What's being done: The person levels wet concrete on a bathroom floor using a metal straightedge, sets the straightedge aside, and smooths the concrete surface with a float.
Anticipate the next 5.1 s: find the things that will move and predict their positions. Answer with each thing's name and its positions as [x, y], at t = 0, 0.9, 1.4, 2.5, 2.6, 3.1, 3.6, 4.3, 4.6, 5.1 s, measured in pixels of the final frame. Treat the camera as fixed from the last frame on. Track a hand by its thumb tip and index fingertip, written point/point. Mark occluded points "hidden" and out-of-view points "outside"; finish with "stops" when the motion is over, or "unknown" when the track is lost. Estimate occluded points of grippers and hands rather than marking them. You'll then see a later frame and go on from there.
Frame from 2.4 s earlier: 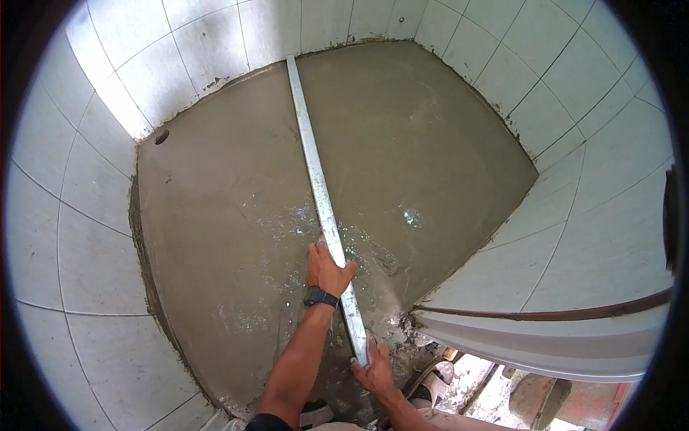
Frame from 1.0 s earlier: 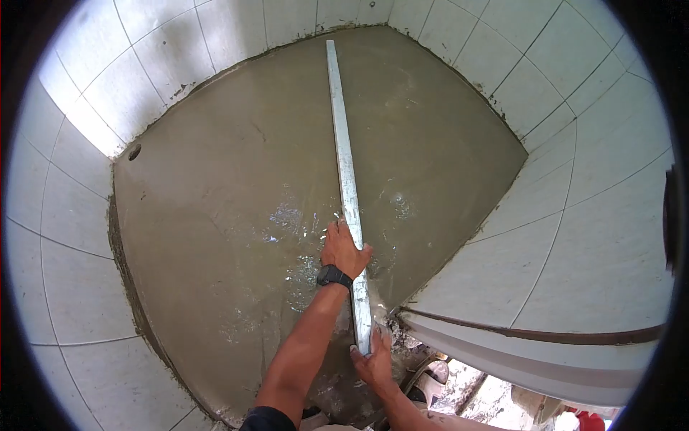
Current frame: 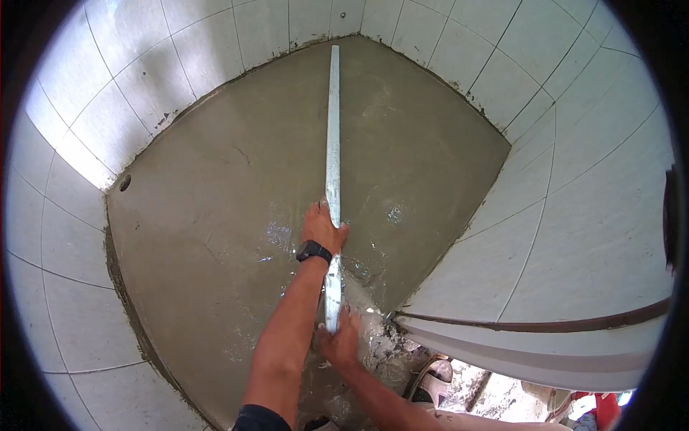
long metal straightedge: [333, 185] [338, 211] [347, 232] [331, 217] [333, 220] [327, 244] [333, 246] [337, 238] [287, 221] [259, 207]
left hand: [340, 226]/[321, 199] [346, 269]/[329, 240] [355, 303]/[337, 273] [339, 281]/[320, 252] [338, 282]/[319, 255] [331, 302]/[315, 275] [332, 313]/[317, 287] [334, 342]/[313, 316] [305, 371]/[277, 352] [281, 374]/[256, 362]
right hand: [322, 328]/[340, 306] [320, 367]/[346, 346] [326, 394]/[354, 375] [311, 375]/[336, 355] [311, 377]/[337, 358] [323, 366]/[344, 344] [319, 263]/[354, 249] [327, 272]/[353, 251] [277, 249]/[302, 225] [255, 229]/[271, 209]

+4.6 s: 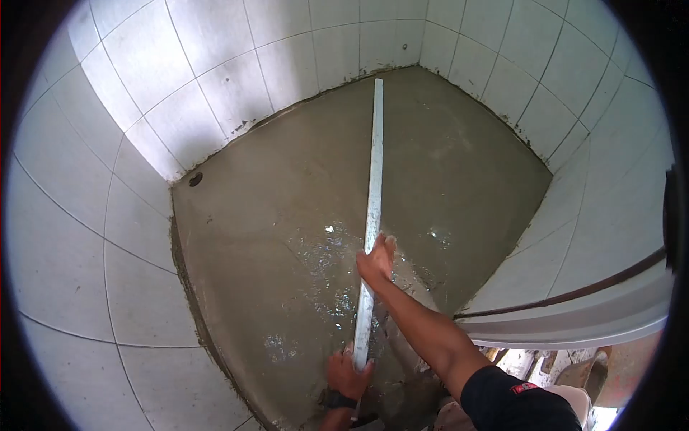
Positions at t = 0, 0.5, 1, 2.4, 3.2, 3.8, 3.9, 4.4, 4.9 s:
long metal straightedge: [372, 228] [348, 215] [381, 220] [402, 202] [376, 216] [343, 210] [341, 209] [352, 213] [377, 245]
left hand: [371, 364]/[348, 345] [348, 366]/[326, 354] [358, 374]/[340, 361] [387, 346]/[367, 332] [385, 388]/[380, 375] [350, 378]/[331, 366] [345, 377]/[326, 365] [334, 379]/[318, 365] [329, 405]/[320, 411]
right hand: [360, 253]/[382, 234] [338, 235]/[354, 218] [369, 241]/[389, 223] [396, 198]/[414, 188] [370, 226]/[386, 207] [335, 221]/[351, 201] [334, 218]/[350, 199] [343, 221]/[360, 204] [362, 259]/[387, 240]

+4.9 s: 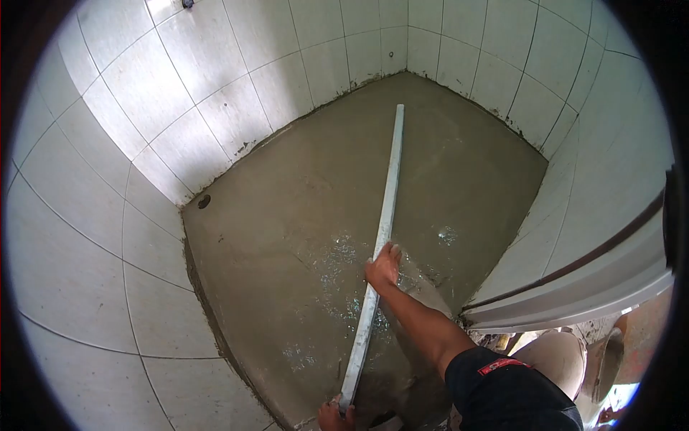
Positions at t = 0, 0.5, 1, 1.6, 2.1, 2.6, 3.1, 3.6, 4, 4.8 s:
long metal straightedge: [381, 248] [421, 260] [408, 232] [442, 260] [406, 217] [413, 195] [410, 197] [398, 206] [385, 228] [392, 210]
left hand: [347, 405]/[340, 412] [350, 408]/[347, 410] [353, 387]/[354, 385] [350, 391]/[343, 382] [402, 396]/[391, 384] [344, 380]/[334, 374] [340, 353]/[327, 343] [344, 360]/[332, 352] [339, 377]/[329, 367] [347, 376]/[337, 369]
right hand: [369, 263]/[391, 243] [405, 269]/[433, 253] [398, 240]/[416, 225] [430, 264]/[455, 256] [397, 220]/[415, 203] [407, 191]/[420, 179] [404, 194]/[416, 180] [391, 208]/[403, 191] [381, 238]/[390, 215] [387, 217]/[397, 197]

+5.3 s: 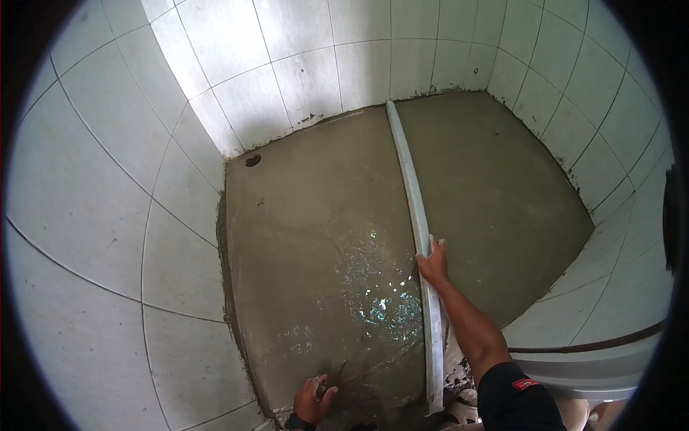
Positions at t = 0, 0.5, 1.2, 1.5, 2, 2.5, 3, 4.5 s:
long metal straightedge: [424, 248] [447, 235] [429, 245] [412, 258] [409, 261] [409, 262] [374, 283] [363, 300]
left hand: [337, 390]/[326, 379] [342, 390]/[334, 378] [356, 388]/[347, 375] [350, 392]/[341, 380] [344, 397]/[334, 383] [334, 393]/[327, 380] [333, 394]/[326, 381] [368, 393]/[360, 378]
right hand: [419, 255]/[434, 236] [441, 235]/[457, 219] [424, 254]/[439, 233] [410, 273]/[422, 249] [406, 273]/[417, 248] [399, 276]/[415, 254] [373, 297]/[383, 276] [361, 312]/[371, 297]

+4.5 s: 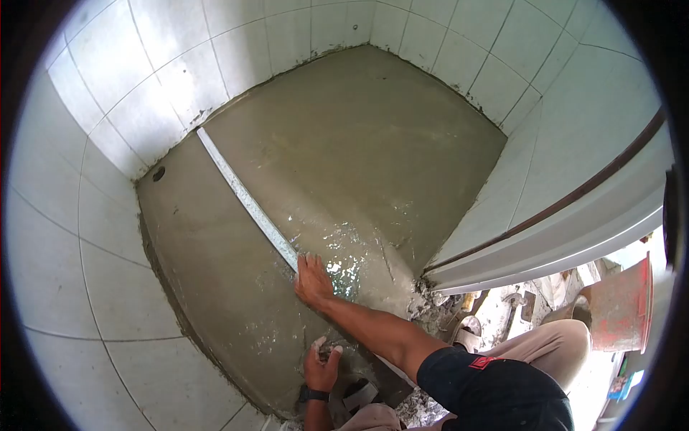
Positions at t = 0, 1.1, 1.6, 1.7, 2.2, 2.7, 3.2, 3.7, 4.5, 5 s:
long metal straightedge: [296, 264] [390, 225] [422, 219] [424, 203] [381, 168] [380, 164] [399, 173] [414, 184] [426, 204] [433, 217]
left hand: [339, 349]/[325, 339] [346, 347]/[331, 338] [366, 351]/[351, 341] [374, 352]/[355, 337] [345, 316]/[325, 304] [339, 302]/[320, 291] [337, 304]/[321, 290] [342, 307]/[329, 291] [341, 316]/[331, 298] [341, 322]/[332, 304]
right hand: [299, 275]/[302, 258] [382, 237]/[397, 222] [413, 222]/[429, 216] [412, 210]/[429, 206] [374, 170]/[388, 165] [371, 167]/[386, 161] [391, 175]/[407, 172] [408, 184]/[425, 182] [423, 199]/[440, 200] [431, 207]/[450, 211]

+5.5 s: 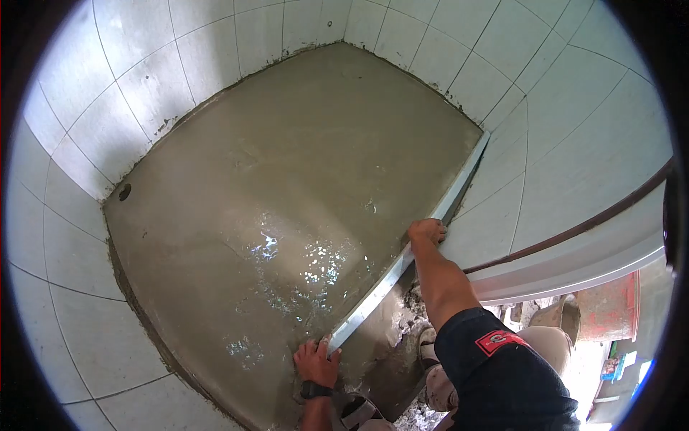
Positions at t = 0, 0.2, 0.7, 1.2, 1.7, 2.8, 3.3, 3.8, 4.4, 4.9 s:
long metal straightedge: [423, 235] [416, 235] [401, 230] [393, 233] [351, 231] [357, 287] [352, 237] [350, 189] [382, 195] [409, 223]
left hand: [338, 354]/[327, 337] [334, 353]/[322, 338] [322, 354]/[309, 339] [313, 360]/[299, 345] [285, 381]/[268, 367] [268, 405]/[254, 392] [278, 395]/[261, 385] [295, 344]/[273, 331] [310, 330]/[294, 315] [311, 345]/[297, 330]
right hand: [419, 223]/[439, 226] [415, 222]/[434, 223] [401, 217]/[421, 216] [392, 222]/[412, 221] [345, 227]/[369, 221] [354, 276]/[385, 268] [337, 242]/[365, 230] [339, 188]/[363, 176] [373, 189]/[397, 183] [401, 215]/[423, 213]

